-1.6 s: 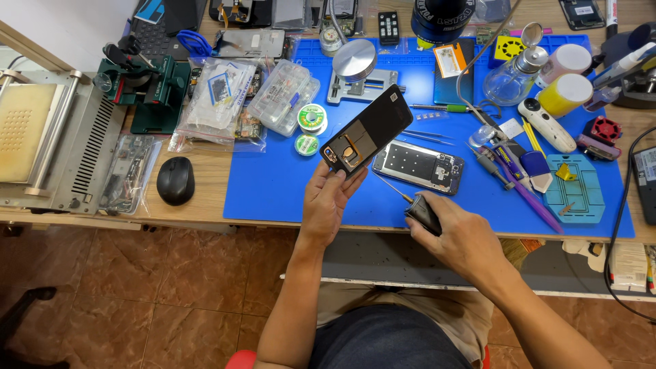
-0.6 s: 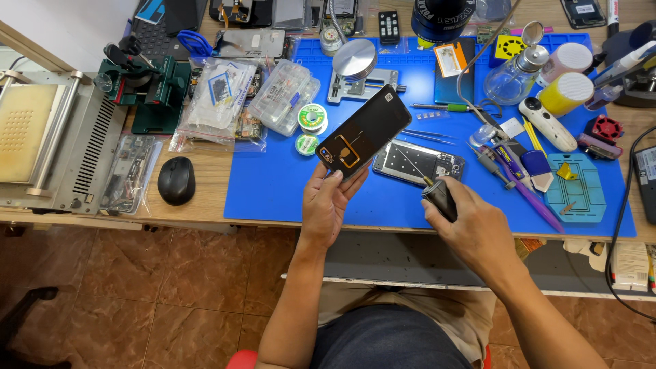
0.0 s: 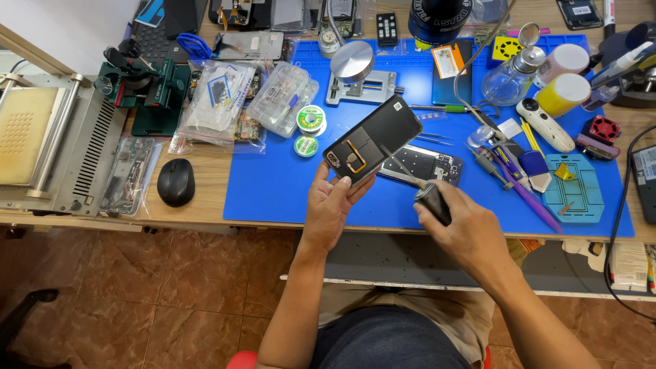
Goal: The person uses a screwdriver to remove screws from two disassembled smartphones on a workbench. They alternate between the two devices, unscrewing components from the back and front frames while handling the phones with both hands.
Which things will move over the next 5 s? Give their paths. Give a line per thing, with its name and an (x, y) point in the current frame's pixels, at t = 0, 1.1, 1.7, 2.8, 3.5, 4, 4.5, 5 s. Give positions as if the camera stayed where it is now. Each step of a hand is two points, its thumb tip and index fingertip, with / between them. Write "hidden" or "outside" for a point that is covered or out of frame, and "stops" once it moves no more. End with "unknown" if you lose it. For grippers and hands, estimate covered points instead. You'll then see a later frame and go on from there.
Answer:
black phone back cover: (372, 140) (339, 178) (293, 165) stops
black electric screwdriver with thin shaft: (435, 203) (412, 186) (406, 225) (404, 231) (406, 230) (404, 233) (395, 240) (392, 242)
left hand: (350, 184)/(342, 152) (360, 197)/(352, 158) (295, 163)/(318, 143) (289, 157)/(323, 144) (287, 156)/(325, 146) (286, 156)/(326, 146) (251, 171)/(318, 141) (256, 169)/(317, 141)
right hand: (416, 216)/(431, 189) (390, 193)/(398, 167) (395, 241)/(396, 208) (391, 248)/(391, 213) (392, 247)/(394, 213) (393, 250)/(392, 215) (385, 256)/(385, 221) (384, 262)/(381, 228)

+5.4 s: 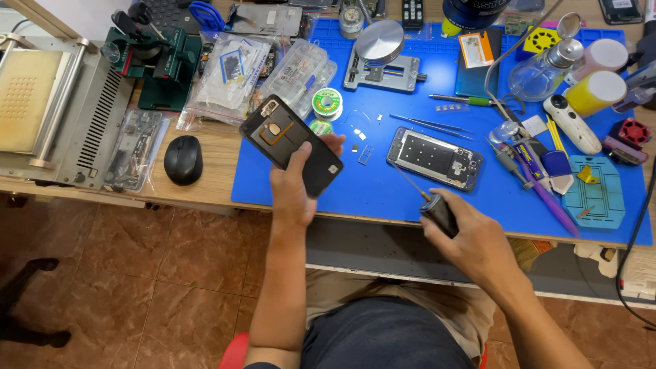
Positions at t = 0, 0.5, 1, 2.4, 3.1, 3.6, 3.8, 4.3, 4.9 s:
black phone back cover: (292, 146) (274, 172) stops
open phone frame with silver interior: (435, 159) (438, 159) (437, 164) (419, 185) (415, 182) (412, 179) (412, 180) (411, 182) (406, 182)
black electric screwdriver with thin shaft: (440, 214) (473, 179) (474, 183) (479, 200) (486, 202) (488, 200) (487, 200) (484, 203) (463, 218)
left hand: (312, 148)/(323, 136) (270, 171)/(261, 159) (374, 196)/(388, 188) (407, 168)/(437, 161) (407, 168)/(435, 158) (404, 167)/(431, 158) (405, 167)/(429, 156) (404, 168)/(429, 157) (389, 156)/(425, 160)
right hand: (425, 232)/(433, 197) (454, 199)/(473, 171) (447, 202)/(471, 185) (461, 214)/(470, 183) (467, 217)/(478, 184) (468, 213)/(484, 181) (468, 213)/(482, 180) (464, 216)/(476, 183) (445, 236)/(453, 202)

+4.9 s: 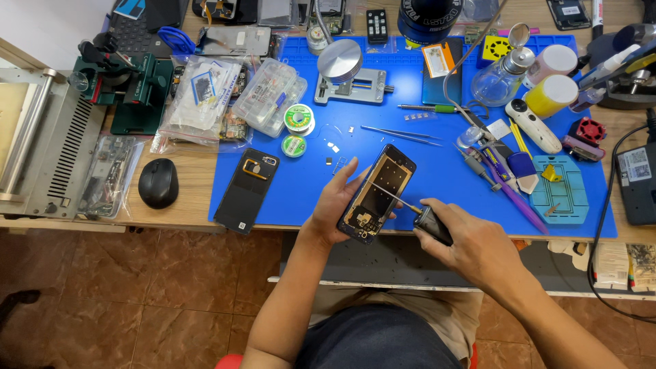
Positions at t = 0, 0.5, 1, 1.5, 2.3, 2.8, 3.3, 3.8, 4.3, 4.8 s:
open phone frame with silver interior: (376, 193) (377, 192) (376, 192) (371, 191) (359, 191) (359, 191) (359, 191) (353, 184) stops
black electric screwdriver with thin shaft: (434, 224) (435, 224) (438, 224) (451, 218) (452, 239) (450, 242) (450, 241) (442, 247) (439, 252) (438, 254)
left hand: (358, 168)/(394, 170) (357, 160)/(399, 165) (355, 161)/(396, 163) (362, 168)/(401, 170) (351, 171)/(386, 166) (350, 169)/(386, 165) (350, 169)/(386, 166) (343, 165)/(375, 158) (342, 165)/(373, 158) (339, 163)/(371, 156)
right hand: (417, 244)/(423, 209) (419, 244)/(426, 209) (421, 243)/(429, 206) (437, 239)/(439, 197) (439, 259)/(441, 219) (441, 262)/(438, 224) (439, 260)/(439, 223) (432, 267)/(430, 229) (427, 271)/(424, 236) (425, 271)/(423, 237)

